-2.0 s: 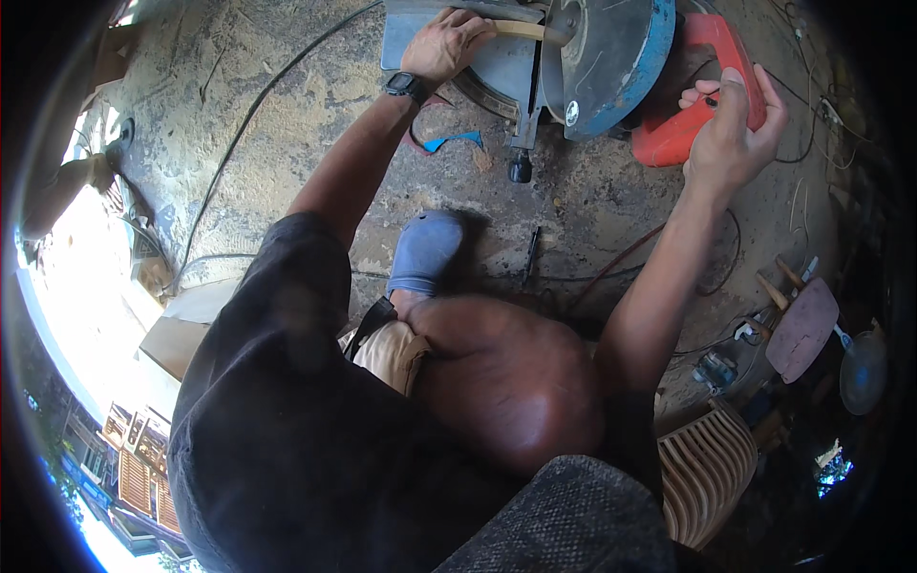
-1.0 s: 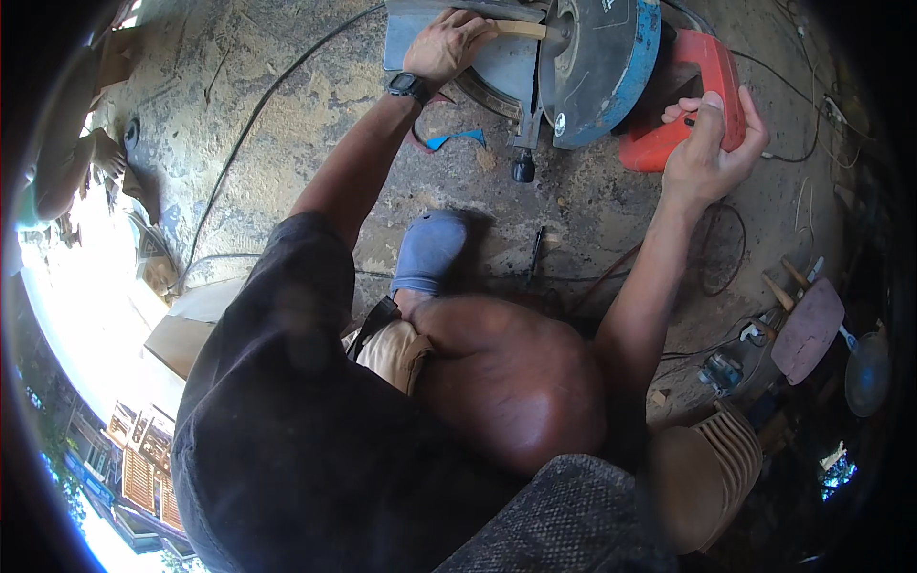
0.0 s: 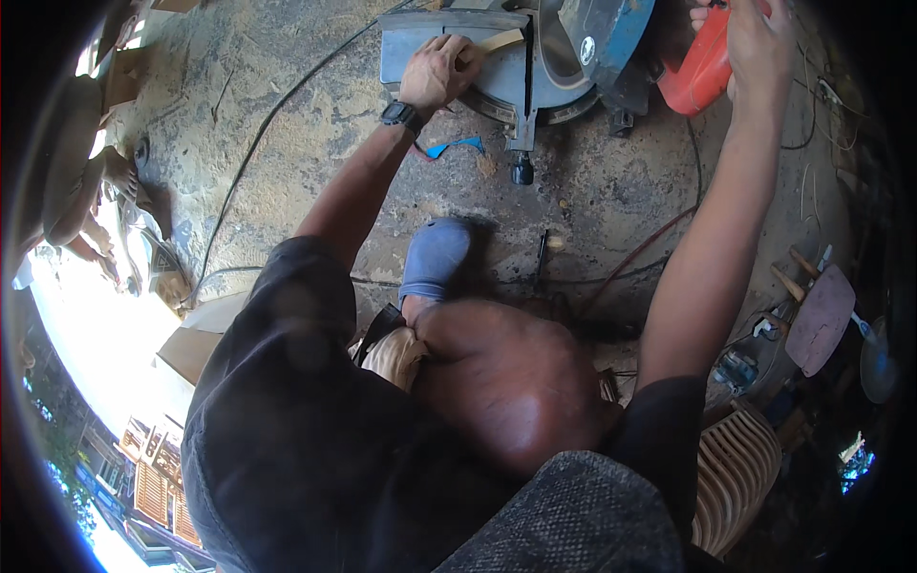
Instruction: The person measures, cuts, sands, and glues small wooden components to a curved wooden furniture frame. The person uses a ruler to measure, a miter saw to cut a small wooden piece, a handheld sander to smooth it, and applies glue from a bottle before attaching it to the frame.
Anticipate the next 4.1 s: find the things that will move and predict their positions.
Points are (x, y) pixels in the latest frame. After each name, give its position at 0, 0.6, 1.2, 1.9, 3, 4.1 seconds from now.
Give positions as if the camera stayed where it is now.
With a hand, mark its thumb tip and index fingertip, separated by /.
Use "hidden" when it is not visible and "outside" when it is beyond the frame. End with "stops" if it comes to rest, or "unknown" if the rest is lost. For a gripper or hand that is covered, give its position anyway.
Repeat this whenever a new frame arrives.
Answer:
miter saw with red handle: (623, 32) (622, 15) (625, 12) (619, 30) (615, 41) (614, 46)
small wooden piece: (491, 43) (492, 58) (501, 54) (510, 41) stops
left hand: (479, 59)/(473, 45) (473, 70)/(494, 29) (486, 62)/(482, 38) (503, 49)/(501, 28) (505, 57)/(503, 40) (509, 51)/(506, 32)

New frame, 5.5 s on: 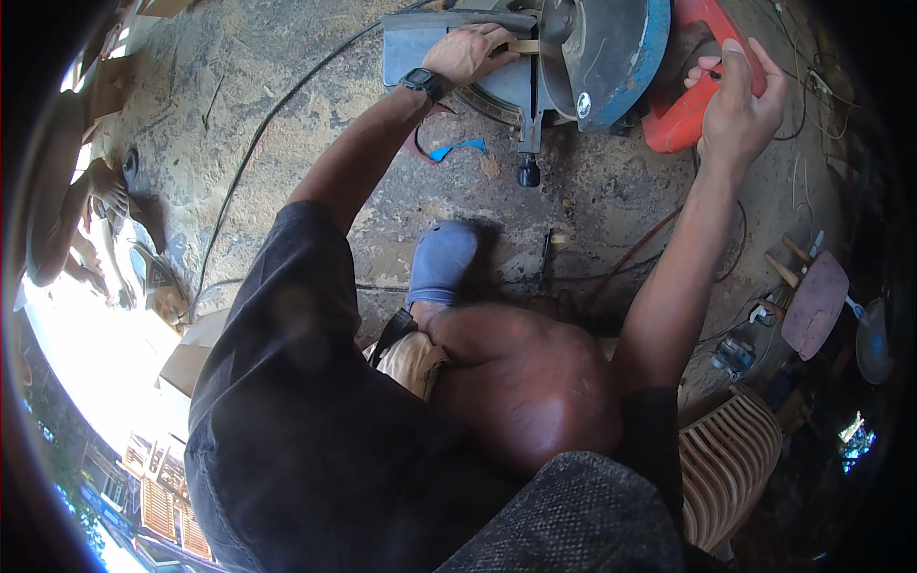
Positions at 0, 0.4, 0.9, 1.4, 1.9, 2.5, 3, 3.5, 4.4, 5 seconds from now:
right hand: (721, 41)/(742, 43) (720, 43)/(741, 44) (720, 44)/(739, 47) (722, 50)/(739, 52) (718, 51)/(738, 53) (720, 51)/(736, 54) (717, 52)/(736, 54) (718, 56)/(735, 57) stops

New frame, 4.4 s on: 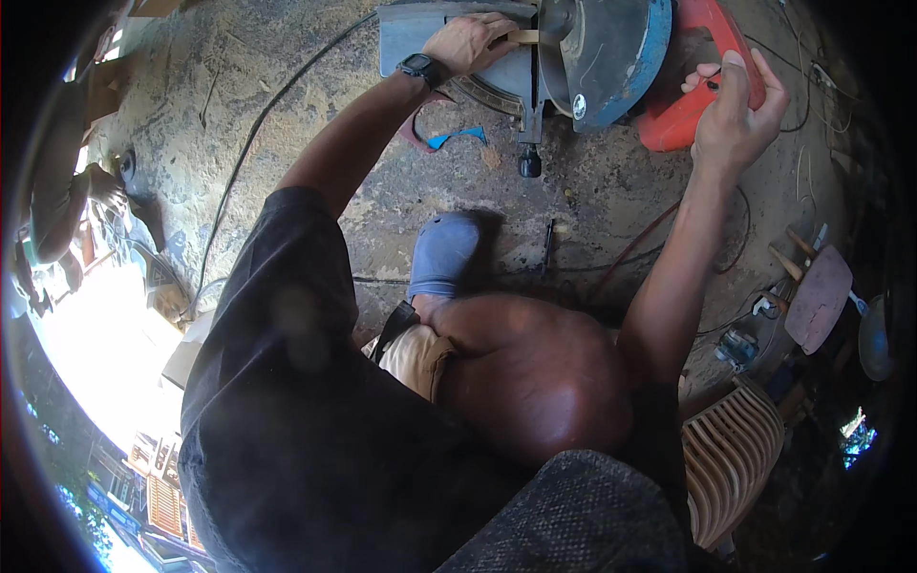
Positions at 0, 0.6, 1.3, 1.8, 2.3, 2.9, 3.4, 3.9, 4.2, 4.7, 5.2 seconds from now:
right hand: (726, 54)/(744, 55) (723, 55)/(744, 57) (723, 57)/(743, 59) (721, 59)/(743, 60) (719, 62)/(742, 63) (716, 64)/(740, 65) (716, 66)/(741, 66) (713, 69)/(738, 69) stops

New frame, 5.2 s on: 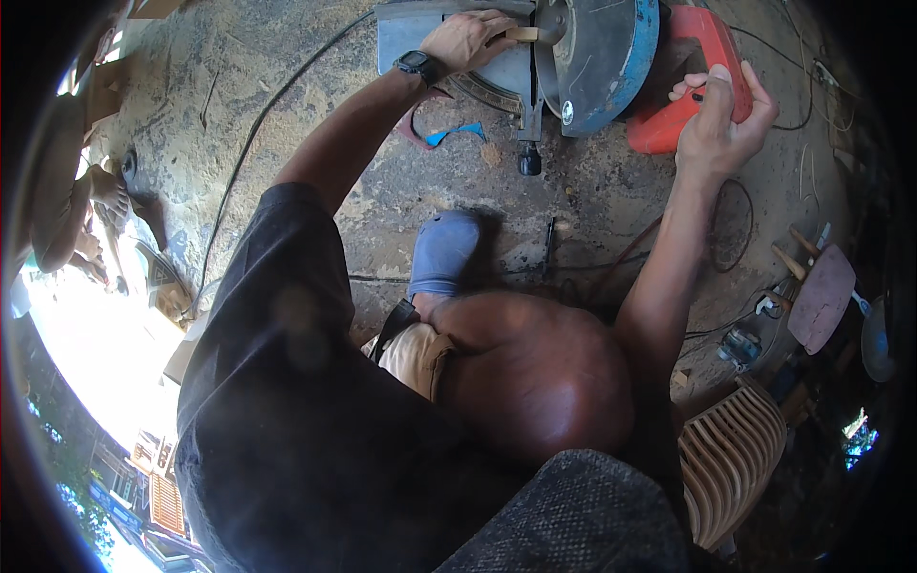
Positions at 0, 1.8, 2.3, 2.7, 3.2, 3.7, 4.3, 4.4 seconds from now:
miter saw with red handle: (615, 64) hidden hidden hidden (738, 110) stops
small wooden piece: (517, 33) (489, 81) (497, 109) (506, 129) (538, 181) (525, 182) (610, 278) (611, 282)
left hand: (511, 42)/(514, 21) (475, 93)/(475, 72) (478, 122)/(471, 104) (489, 139)/(486, 117) (522, 155)/(539, 159) (515, 153)/(530, 170) (616, 262)/(613, 270) (617, 266)/(615, 273)

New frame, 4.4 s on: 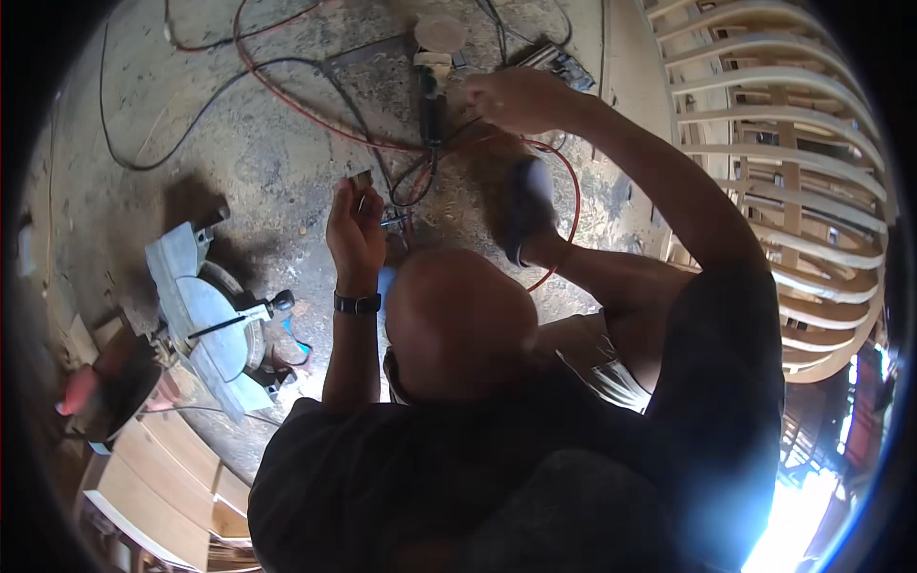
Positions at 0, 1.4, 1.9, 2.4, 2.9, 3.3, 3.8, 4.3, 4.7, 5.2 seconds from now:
small wooden piece: (361, 182) (375, 16) (364, 57) (370, 77) (409, 91) (416, 90) (415, 89) (421, 88) stops
angle grinder with sanding disc: (431, 89) (476, 62) (514, 112) (495, 135) (488, 143) (491, 142) (492, 142) (496, 141) stops
left hand: (338, 188)/(350, 182) (351, 22)/(360, 17) (354, 59)/(355, 53) (364, 78)/(367, 76) (405, 88)/(406, 85) (417, 92)/(415, 86) (414, 91)/(415, 86) (419, 91)/(421, 89) (421, 91)/(415, 87) (429, 92)/(420, 87)
right hand: (474, 114)/(475, 110) (482, 76)/(473, 67) (536, 105)/(488, 91) (523, 90)/(468, 118) (506, 101)/(466, 121) (506, 101)/(467, 117) (509, 102)/(471, 115) (513, 100)/(475, 114) stops

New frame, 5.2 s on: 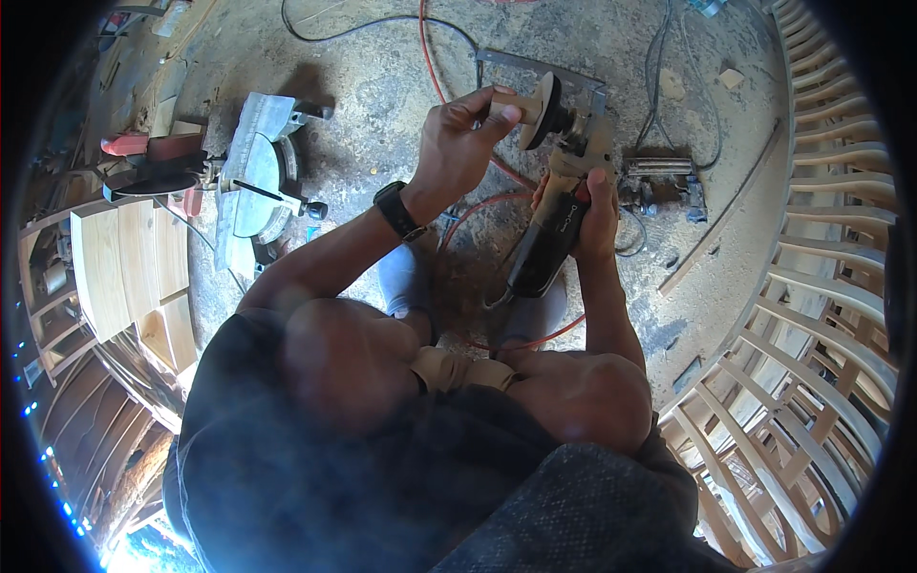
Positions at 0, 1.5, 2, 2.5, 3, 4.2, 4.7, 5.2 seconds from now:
small wooden piece: (519, 106) (521, 106) (524, 113) (522, 108) (525, 114) (460, 64) (472, 78) (504, 91)
angle grinder with sanding disc: (563, 196) (565, 200) (567, 202) (567, 201) (569, 201) (585, 198) (582, 197) (571, 200)
left hand: (516, 111)/(518, 105) (520, 111)/(520, 105) (524, 119)/(523, 110) (524, 115)/(522, 105) (524, 119)/(521, 107) (447, 71)/(456, 55) (462, 74)/(465, 52) (492, 89)/(486, 75)
right hand: (599, 167)/(561, 162) (607, 171)/(559, 164) (613, 170)/(561, 166) (614, 173)/(562, 166) (616, 173)/(565, 165) (636, 173)/(584, 164) (626, 173)/(583, 163) (608, 170)/(565, 168)

